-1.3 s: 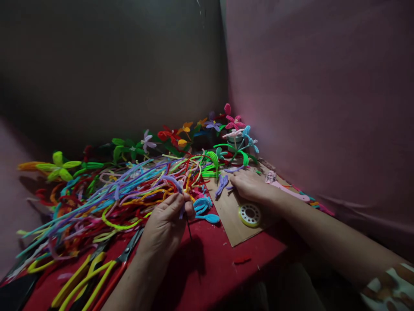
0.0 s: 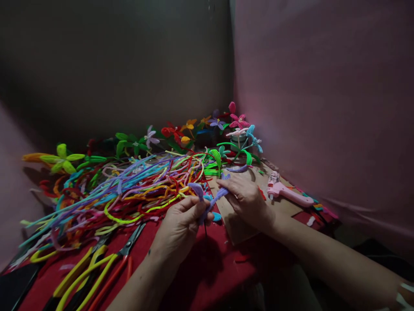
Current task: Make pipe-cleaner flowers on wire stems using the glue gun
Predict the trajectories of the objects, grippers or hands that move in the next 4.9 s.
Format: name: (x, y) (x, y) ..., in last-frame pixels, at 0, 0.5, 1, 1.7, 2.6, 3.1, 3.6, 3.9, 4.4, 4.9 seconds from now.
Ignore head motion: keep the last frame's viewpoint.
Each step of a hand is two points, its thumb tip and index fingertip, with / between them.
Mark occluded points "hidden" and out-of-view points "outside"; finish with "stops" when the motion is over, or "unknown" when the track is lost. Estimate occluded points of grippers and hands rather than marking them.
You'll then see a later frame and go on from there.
purple pipe-cleaner flower on wire stem: (199, 194) (198, 197) (191, 201) (187, 193) (190, 193) (191, 193) (192, 193) (192, 193) (193, 193) (174, 186)
pink glue gun: (286, 192) (286, 192) (278, 187) (249, 215) (241, 214) (239, 218) (238, 220) (238, 221) (240, 225) (246, 210)
purple pipe-cleaner petal: (219, 194) (217, 189) (206, 178) (198, 177) (198, 178) (199, 178) (200, 178) (200, 178) (201, 178) (198, 172)
left hand: (208, 201)/(207, 203) (208, 207)/(204, 205) (197, 207)/(196, 202) (194, 200)/(192, 203) (194, 200)/(193, 204) (195, 200)/(194, 206) (195, 200)/(194, 206) (197, 201)/(194, 204) (196, 200)/(193, 205) (188, 193)/(182, 196)
right hand: (224, 190)/(215, 183) (259, 185)/(249, 167) (287, 193)/(281, 181) (265, 229)/(245, 209) (258, 229)/(246, 202) (256, 234)/(241, 205) (257, 232)/(243, 204) (257, 232)/(241, 204) (259, 239)/(242, 208) (269, 220)/(253, 198)

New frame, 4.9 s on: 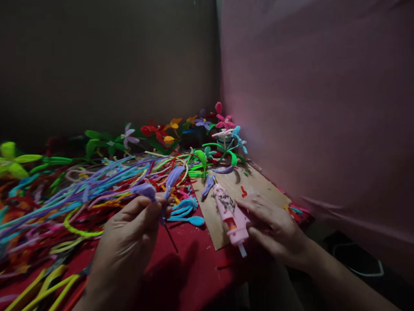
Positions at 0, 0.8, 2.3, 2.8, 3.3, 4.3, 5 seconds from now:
purple pipe-cleaner flower on wire stem: (149, 193) (158, 194) (181, 209) (184, 212) (184, 218) (183, 206) (177, 213)
pink glue gun: (230, 214) (262, 188) (270, 194) stops
purple pipe-cleaner petal: (173, 178) (181, 180) (198, 208) (204, 216) (204, 222) (205, 209) (179, 235)
left hand: (165, 200)/(159, 203) (169, 202)/(165, 205) (189, 222)/(200, 227) (192, 225)/(198, 235) (194, 230)/(197, 241) (191, 223)/(194, 231) (188, 224)/(193, 218)
right hand: (251, 224)/(236, 202) (269, 191)/(261, 184) (196, 207)/(189, 216) (202, 220)/(191, 221) (203, 224)/(186, 226) (189, 231)/(185, 228) (190, 230)/(181, 237)

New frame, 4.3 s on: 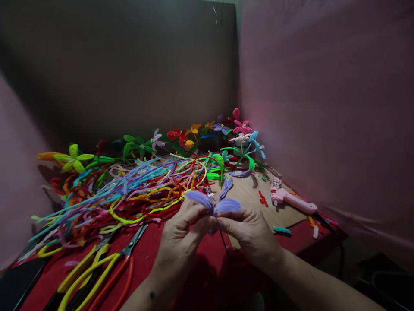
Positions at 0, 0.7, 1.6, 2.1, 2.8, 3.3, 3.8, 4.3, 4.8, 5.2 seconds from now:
purple pipe-cleaner flower on wire stem: (207, 202) (202, 208) (186, 191) (187, 190) (204, 201) (204, 199) (198, 195) stops
pink glue gun: (289, 198) (289, 198) (289, 198) (289, 198) (289, 198) (281, 193) (270, 226) (255, 222) stops
purple pipe-cleaner petal: (227, 206) (204, 227) (183, 187) (184, 188) (203, 202) (202, 202) (198, 197) stops
purple pipe-cleaner petal: (228, 185) (228, 185) (224, 192) (227, 175) (226, 193) (222, 189) (212, 184) stops
left hand: (214, 218)/(216, 225) (211, 219)/(216, 213) (196, 198)/(197, 196) (197, 195)/(199, 197) (215, 210)/(217, 213) (215, 209)/(215, 211) (208, 203)/(210, 202) stops
right hand: (213, 224)/(209, 221) (214, 224)/(206, 229) (226, 183)/(225, 183) (226, 172)/(228, 173) (247, 191)/(240, 186) (288, 198)/(283, 186) (285, 240)/(268, 217) (271, 236)/(255, 213) stops

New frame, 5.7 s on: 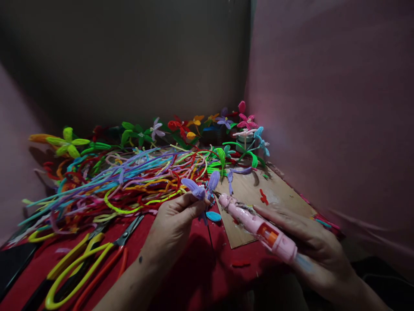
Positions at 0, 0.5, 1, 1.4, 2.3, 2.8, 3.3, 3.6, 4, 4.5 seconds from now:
purple pipe-cleaner flower on wire stem: (198, 191) (198, 191) (197, 190) (197, 191) (196, 190) (203, 199) (208, 200) (212, 202) (214, 204) (216, 206)
pink glue gun: (259, 227) (258, 231) (261, 234) (275, 199) (279, 191) (292, 196) stops
purple pipe-cleaner petal: (199, 194) (198, 194) (197, 193) (196, 192) (195, 191) (194, 198) (202, 199) (203, 199) (205, 201) (210, 206)
purple pipe-cleaner petal: (213, 181) (214, 181) (213, 180) (213, 180) (214, 180) (221, 204) (225, 201) (228, 201) (234, 202) (236, 204)
left hand: (209, 199)/(212, 196) (208, 200)/(212, 197) (208, 200)/(211, 198) (209, 198)/(209, 197) (206, 201)/(205, 199) (208, 213)/(213, 221) (215, 209)/(222, 218) (216, 214)/(225, 220) (218, 215)/(227, 222) (220, 222)/(224, 234)
right hand: (274, 242)/(261, 212) (276, 244)/(258, 214) (278, 247)/(261, 215) (290, 212)/(280, 191) (281, 196)/(268, 188) (227, 204)/(225, 194) (228, 202)/(227, 197) (225, 211)/(224, 207) (230, 207)/(229, 210) (231, 210)/(228, 211)

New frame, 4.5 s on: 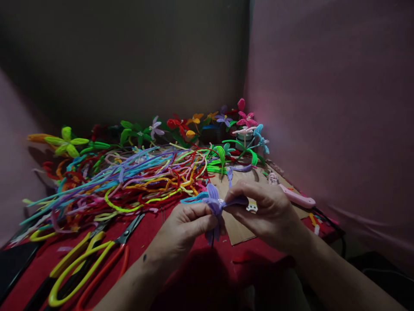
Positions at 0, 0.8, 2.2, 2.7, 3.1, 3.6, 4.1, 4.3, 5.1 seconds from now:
purple pipe-cleaner flower on wire stem: (215, 203) (213, 206) (214, 200) (209, 196) (187, 181) (196, 186) (194, 185) (192, 184) (209, 193)
purple pipe-cleaner petal: (210, 204) (205, 208) (198, 194) (196, 189) (178, 175) (188, 180) (186, 179) (184, 178) (202, 185)
purple pipe-cleaner petal: (235, 201) (233, 204) (216, 215) (202, 207) (179, 180) (190, 184) (188, 184) (186, 183) (205, 193)
purple pipe-cleaner petal: (243, 168) (243, 168) (243, 168) (243, 168) (243, 168) (243, 168) (232, 157) (229, 154) (232, 191)
left hand: (220, 219)/(224, 231) (218, 220)/(224, 227) (217, 214)/(222, 214) (212, 207)/(215, 212) (196, 189)/(198, 193) (202, 194)/(204, 197) (202, 193)/(205, 199) (199, 192)/(203, 197) (214, 204)/(217, 207)
right hand: (231, 207)/(228, 208) (232, 217)/(234, 196) (219, 222)/(208, 222) (210, 219)/(203, 220) (233, 181)/(228, 183) (230, 180)/(227, 178) (234, 161)/(235, 159) (233, 160)/(233, 164) (274, 183)/(268, 179)

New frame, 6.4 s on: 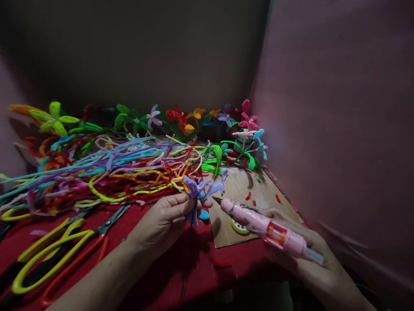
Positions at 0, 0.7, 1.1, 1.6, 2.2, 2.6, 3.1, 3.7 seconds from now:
purple pipe-cleaner flower on wire stem: (195, 190) (195, 190) (194, 189) (171, 182) (141, 180) (141, 181) (143, 181) (156, 183)
pink glue gun: (264, 225) (250, 218) (248, 216) (220, 204) (170, 192) (167, 193) (179, 197) (268, 198)
purple pipe-cleaner petal: (190, 184) (190, 184) (190, 184) (167, 177) (137, 175) (137, 176) (137, 175) (149, 177)
purple pipe-cleaner petal: (192, 188) (193, 189) (193, 189) (170, 182) (140, 179) (140, 179) (141, 180) (153, 181)
purple pipe-cleaner petal: (215, 187) (213, 187) (209, 186) (182, 177) (133, 174) (134, 174) (138, 174) (167, 175)
left hand: (197, 200)/(205, 201) (197, 202)/(207, 200) (196, 200)/(206, 199) (174, 193)/(182, 192) (147, 189)/(157, 188) (146, 190)/(155, 191) (147, 191)/(155, 190) (159, 192)/(164, 194)
right hand: (272, 250)/(255, 224) (261, 243)/(248, 220) (259, 241)/(247, 221) (237, 226)/(229, 221) (207, 214)/(198, 205) (207, 214)/(198, 203) (215, 214)/(205, 204) (281, 207)/(276, 194)

